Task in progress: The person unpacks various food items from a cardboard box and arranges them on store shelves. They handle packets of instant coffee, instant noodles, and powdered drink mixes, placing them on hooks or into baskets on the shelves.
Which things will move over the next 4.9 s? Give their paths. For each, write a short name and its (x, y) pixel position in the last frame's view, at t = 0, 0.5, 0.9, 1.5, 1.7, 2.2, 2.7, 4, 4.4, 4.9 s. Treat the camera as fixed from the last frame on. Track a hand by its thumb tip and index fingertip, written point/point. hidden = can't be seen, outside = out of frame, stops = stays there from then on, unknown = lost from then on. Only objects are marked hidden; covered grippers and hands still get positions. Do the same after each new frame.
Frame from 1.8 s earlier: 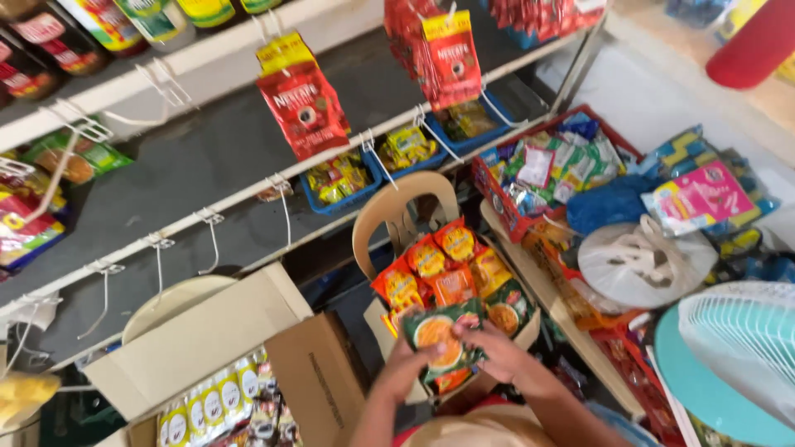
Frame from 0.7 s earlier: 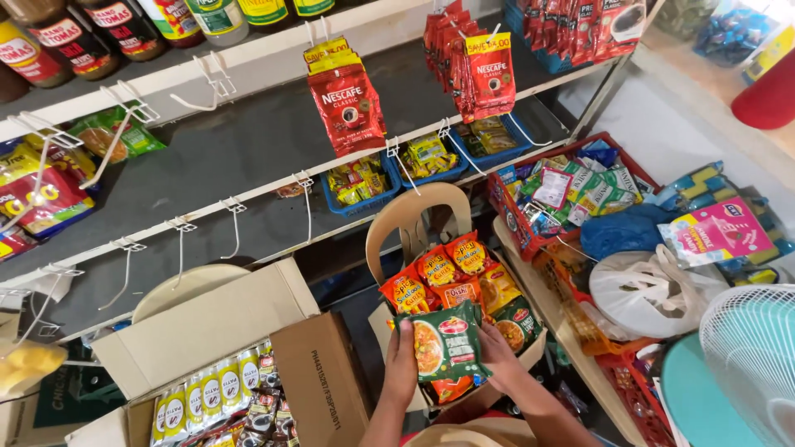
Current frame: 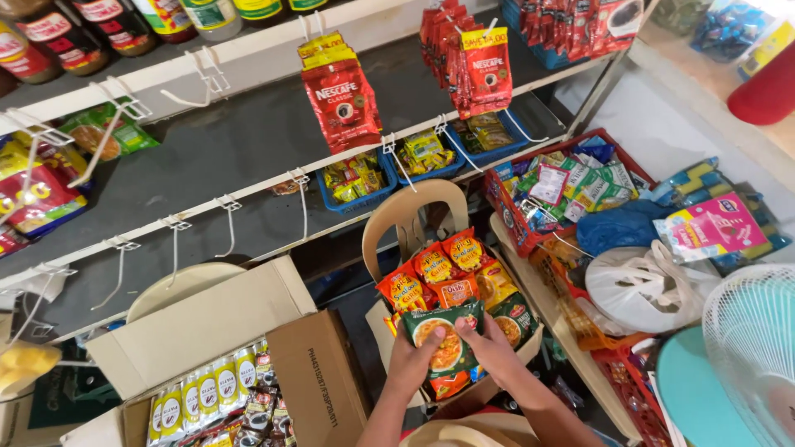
stack of green pancit canton noodle packets: (443, 339) (432, 348) (378, 367) (165, 404) (90, 336) (90, 168) (132, 175) (122, 161) stops
green pancit canton noodle packet: (513, 322) (513, 322) (513, 322) (513, 322) (513, 322) (513, 322) (513, 322) (513, 322) (513, 322) (514, 301)
left hand: (440, 330)/(428, 314) (394, 332)/(400, 321) (341, 369)/(351, 355) (105, 434)/(115, 384) (35, 386)/outside (82, 186)/(59, 166) (95, 164)/(75, 158) (410, 396)/(409, 383) (509, 347)/(502, 337) (526, 319)/(514, 318)
right hand: (460, 320)/(456, 310) (450, 322)/(441, 318) (389, 338)/(387, 337) (161, 427)/(182, 358) (91, 369)/(107, 323) (95, 190)/(91, 167) (142, 172)/(138, 156) (439, 392)/(443, 381) (529, 318)/(530, 310) (515, 310)/(527, 280)

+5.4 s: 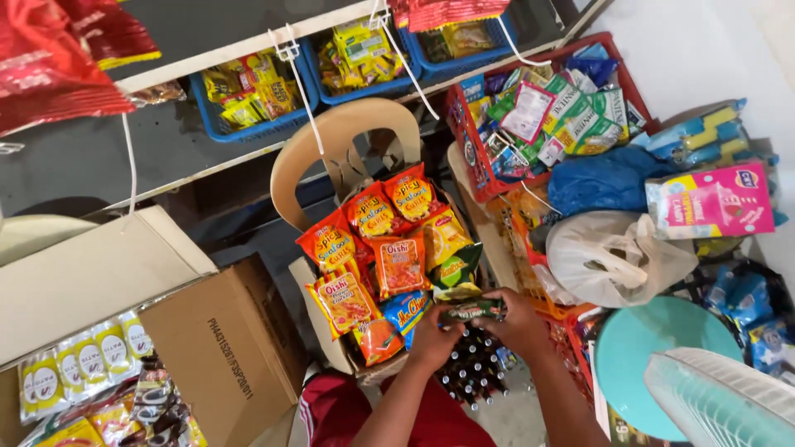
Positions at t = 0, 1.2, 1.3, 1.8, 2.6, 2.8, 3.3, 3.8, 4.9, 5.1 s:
green pancit canton noodle packet: (470, 310) (418, 336) (412, 336) (397, 340) (384, 346) (383, 350) (351, 366) (271, 412) outside outside
yellow instant noodle packet: (443, 235) (443, 235) (443, 235) (440, 229) (470, 263) (477, 287) (394, 303) (282, 355) (20, 442) outside
left hand: (461, 327)/(450, 309) (415, 325)/(408, 312) (409, 327)/(402, 311) (392, 329)/(385, 315) (379, 338)/(369, 321) (377, 344)/(374, 328) (341, 366)/(346, 340) (246, 417)/(251, 392) outside outside
right hand: (477, 325)/(488, 295) (470, 269)/(471, 242) (471, 269)/(471, 251) (446, 264)/(449, 261) (488, 270)/(500, 258) (504, 293)/(507, 274) (423, 320)/(425, 308) (304, 365)/(301, 353) outside outside

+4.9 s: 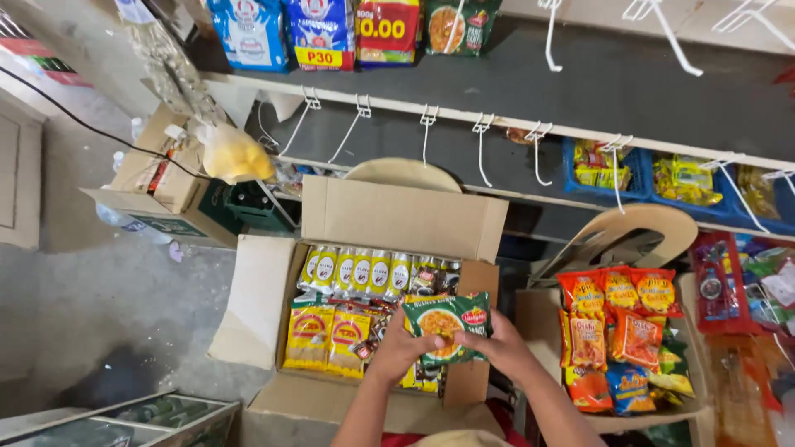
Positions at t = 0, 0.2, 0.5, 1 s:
yellow instant noodle packet: (429, 300) (416, 299) (407, 313) hidden
left hand: (443, 340)/(434, 304) (430, 345)/(419, 303) (407, 321)/(403, 297) (446, 328)/(441, 302)
right hand: (461, 334)/(461, 309) (453, 327)/(453, 307) (465, 325)/(469, 301) (459, 315)/(467, 279)

